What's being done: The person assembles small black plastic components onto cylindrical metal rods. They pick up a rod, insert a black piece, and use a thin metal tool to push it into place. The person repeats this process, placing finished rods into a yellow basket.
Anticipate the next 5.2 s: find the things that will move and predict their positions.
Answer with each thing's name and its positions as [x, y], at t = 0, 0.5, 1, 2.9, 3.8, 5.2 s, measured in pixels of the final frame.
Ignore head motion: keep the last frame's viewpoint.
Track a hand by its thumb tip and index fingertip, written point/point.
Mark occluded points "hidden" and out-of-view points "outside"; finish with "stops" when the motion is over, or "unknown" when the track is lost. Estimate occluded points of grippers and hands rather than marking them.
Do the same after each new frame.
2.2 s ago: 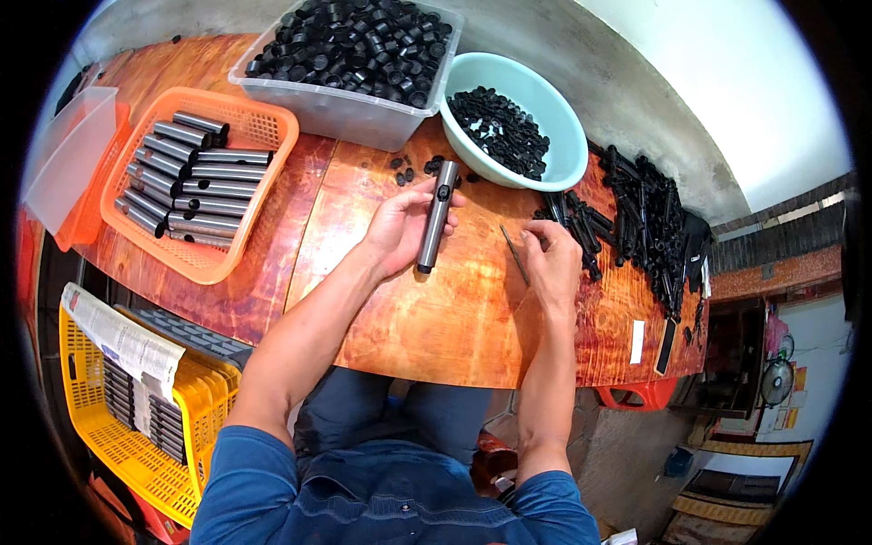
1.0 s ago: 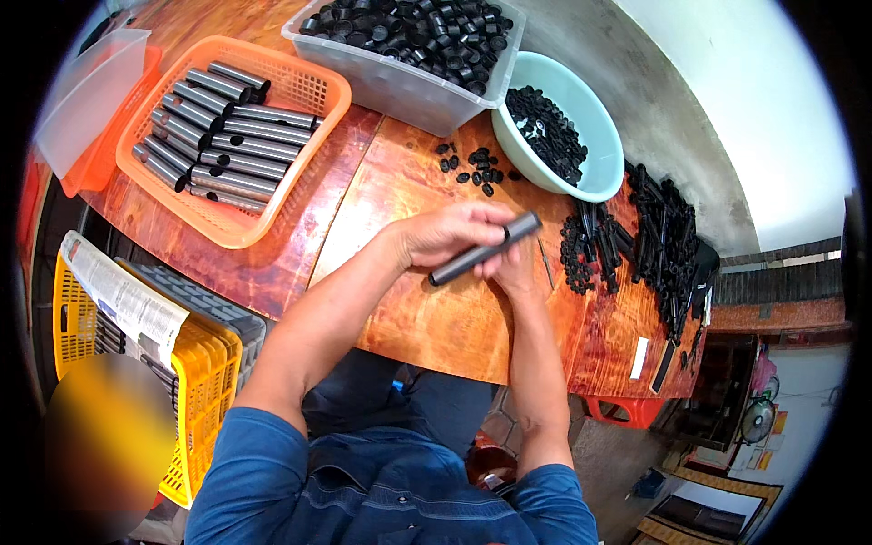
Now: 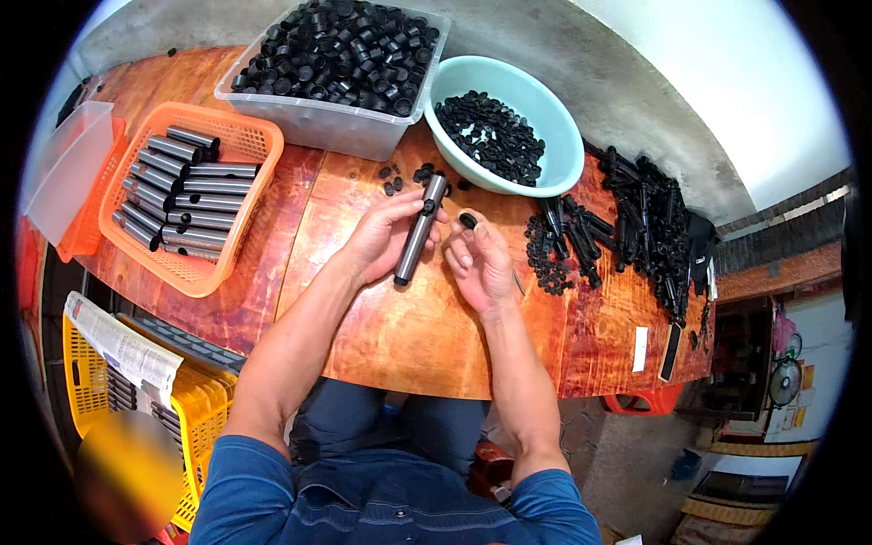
metal tube with black end cap: [420, 229] [432, 241] [432, 246] [422, 244] [398, 256] [421, 250]
small black oval button: [467, 219] [446, 222] hidden hidden hidden hidden
left hand: [420, 200]/[438, 194] [433, 214]/[448, 201] [441, 218]/[451, 207] [423, 258]/[441, 228] [393, 270]/[397, 245] [415, 272]/[399, 255]
right hand: [483, 224]/[462, 216] [445, 236]/[456, 219] [443, 238]/[452, 221] [443, 240]/[441, 224] [427, 262]/[428, 250] [421, 197]/[428, 206]

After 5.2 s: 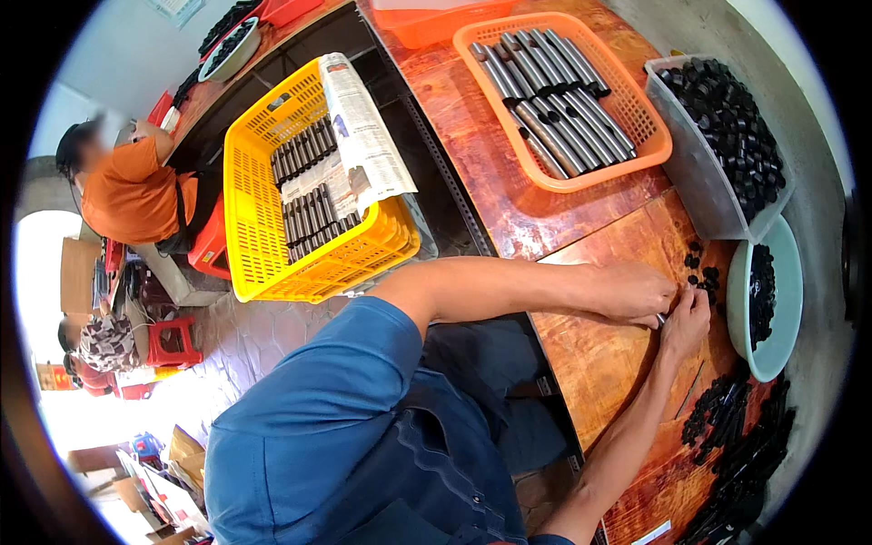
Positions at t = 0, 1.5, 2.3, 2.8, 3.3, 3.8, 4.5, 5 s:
metal tube with black end cap: [659, 317] [641, 313] [641, 302] [634, 314] [428, 254] [311, 196] [340, 202] [340, 204]
left hand: [648, 328]/[650, 307] [640, 324]/[652, 309] [657, 282]/[657, 302] [647, 304]/[636, 321] [429, 221]/[456, 238] [315, 184]/[304, 173] [342, 194]/[333, 182] [341, 199]/[330, 185]
right hand: [691, 284]/[686, 294] [682, 279]/[682, 292] [689, 335]/[676, 343] [682, 333]/[676, 335] [693, 328]/[684, 338] [698, 333]/[690, 344] [705, 343]/[705, 351] [705, 339]/[703, 351]

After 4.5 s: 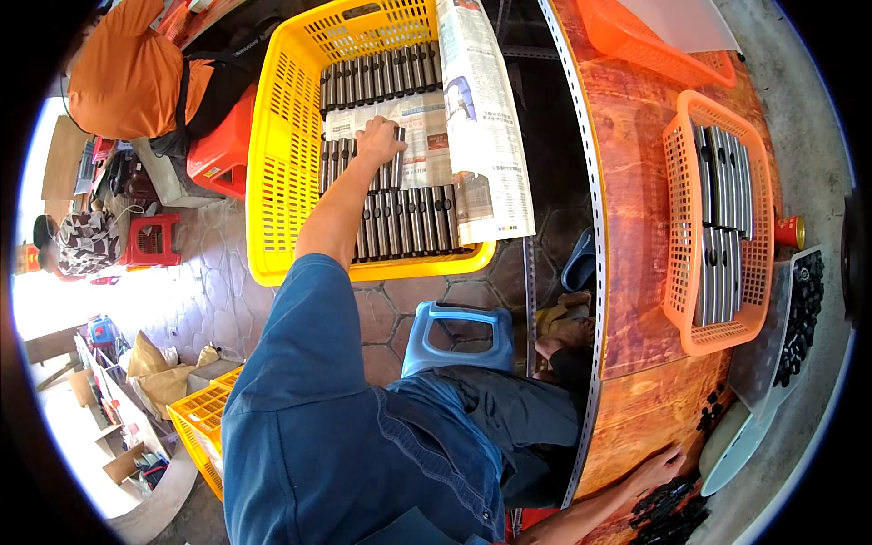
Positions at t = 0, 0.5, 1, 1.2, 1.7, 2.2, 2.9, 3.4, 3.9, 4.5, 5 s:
metal tube with oval hole: hidden hidden hidden hidden hidden hidden hidden [799, 236] [703, 423] [680, 446] [687, 429]
left hand: [402, 147]/[394, 127] [398, 151]/[388, 129] [333, 142]/[337, 124] [324, 148]/[332, 131] [350, 124]/[358, 106] [609, 132]/[631, 118] [697, 145]/[703, 151] [792, 249]/[806, 241] [719, 422]/[714, 414] [713, 423]/[693, 439] [702, 429]/[688, 437]
right hand: [681, 445]/[676, 446] [682, 443]/[675, 447] [683, 441]/[678, 445] [683, 441]/[676, 447] [680, 443]/[678, 445] [672, 435]/[667, 440] [668, 430]/[665, 432] [668, 428]/[665, 428] [676, 440]/[666, 436] [680, 467]/[679, 456] [668, 492]/[669, 493]

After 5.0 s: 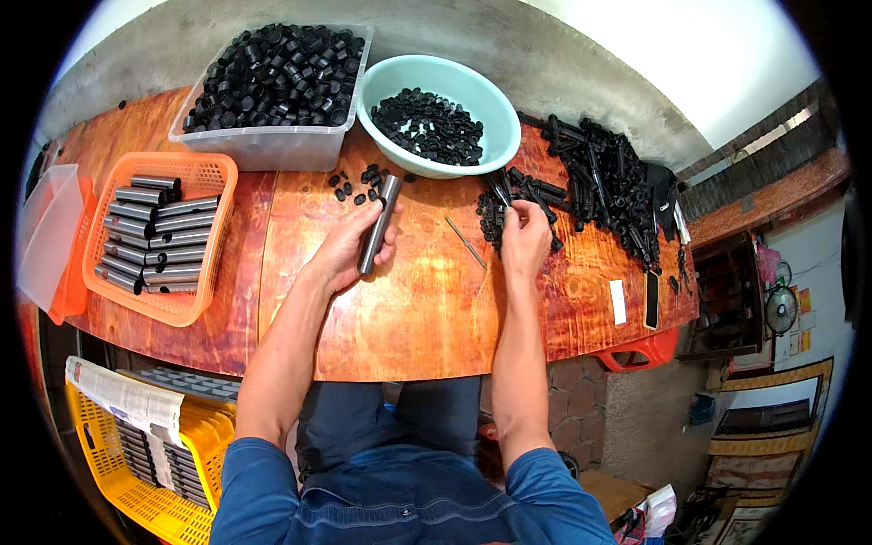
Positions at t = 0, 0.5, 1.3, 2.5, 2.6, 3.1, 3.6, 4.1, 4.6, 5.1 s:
metal tube with oval hole: [379, 225] [376, 223] [384, 239] [302, 204] [296, 203] [296, 200] [312, 201] [359, 167] [417, 174] [454, 209]
long black plastic insert: hidden [525, 197] [401, 259] [362, 242] [356, 251] [354, 255] [359, 256] [386, 251] [402, 264] [415, 282]
left hand: [379, 203]/[400, 214] [376, 200]/[390, 208] [402, 239]/[407, 242] [279, 187]/[302, 180] [271, 190]/[294, 180] [267, 189]/[292, 179] [284, 183]/[312, 173] [363, 203]/[379, 177] [418, 243]/[425, 216] [430, 255]/[446, 249]
right hand: [508, 211]/[514, 207] [538, 221]/[544, 216] [447, 235]/[440, 225] [378, 268]/[384, 255] [371, 274]/[378, 262] [370, 279]/[376, 267] [367, 277]/[373, 263] [383, 268]/[389, 250] [456, 228]/[451, 222] [457, 210]/[443, 209]

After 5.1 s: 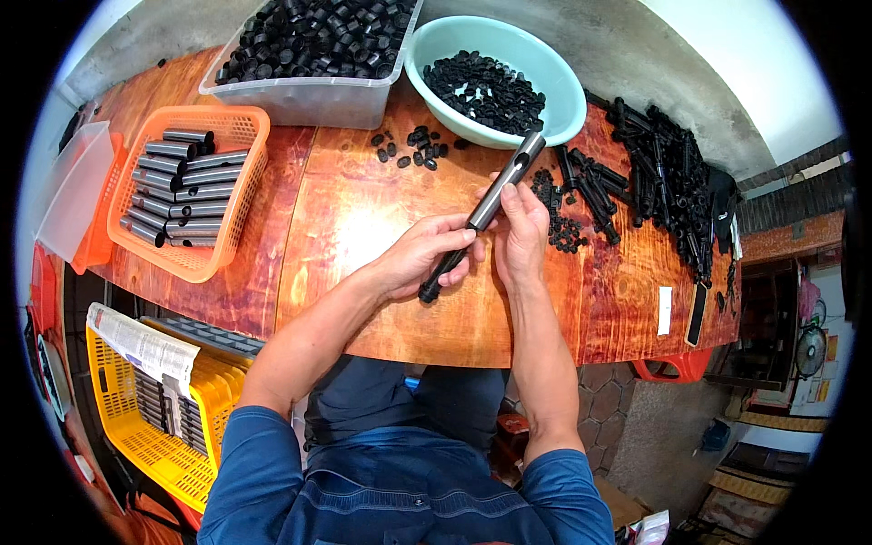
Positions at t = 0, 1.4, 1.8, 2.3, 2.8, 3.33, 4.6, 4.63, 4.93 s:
metal tube with oval hole: [505, 183] [445, 147] [345, 177] [343, 182] [386, 196] [403, 204] [389, 187] [386, 187] [377, 184]
long black plastic insert: [454, 258] [439, 232] [407, 226] [412, 225] [427, 244] [440, 256] [429, 235] [427, 232] [423, 220]
left hand: [473, 230]/[493, 225] [434, 185]/[455, 189] [290, 144]/[338, 139] [296, 154]/[342, 159] [326, 158]/[372, 169] [354, 166]/[398, 176] [360, 145]/[379, 153] [356, 144]/[374, 152] [343, 143]/[358, 153]
right hand: [508, 183]/[493, 181] [472, 203]/[462, 183] [415, 246]/[407, 228] [485, 224]/[475, 178] [473, 232]/[479, 171] [482, 209]/[469, 172] [448, 204]/[432, 199] [440, 209]/[428, 204] [417, 230]/[423, 215]

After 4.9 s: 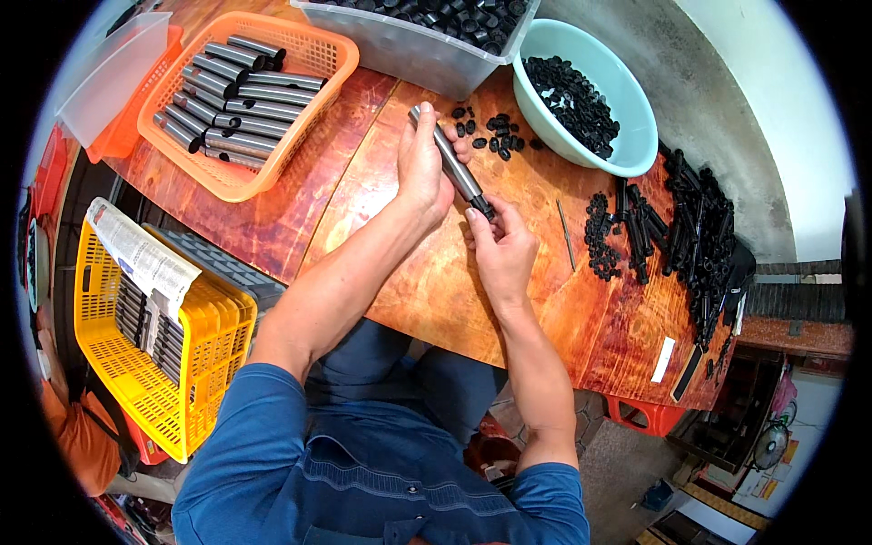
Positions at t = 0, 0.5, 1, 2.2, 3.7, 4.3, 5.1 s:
metal tube with oval hole: [446, 155] [442, 157] [442, 158] [485, 206] [513, 205] [503, 213] [534, 181]
long black plastic insert: [481, 206] [480, 207] [478, 209] [495, 259] [513, 200] [504, 209] hidden
left hand: [425, 104]/[435, 119] [424, 108]/[430, 122] [425, 109]/[430, 123] [460, 142]/[484, 163] [527, 220]/[519, 211] [518, 224]/[509, 219] outside
right hand: [472, 214]/[482, 200] [472, 213]/[485, 197] [474, 213]/[485, 197] [558, 210]/[526, 189] [494, 211]/[521, 190] [490, 213]/[516, 195] [524, 187]/[539, 169]

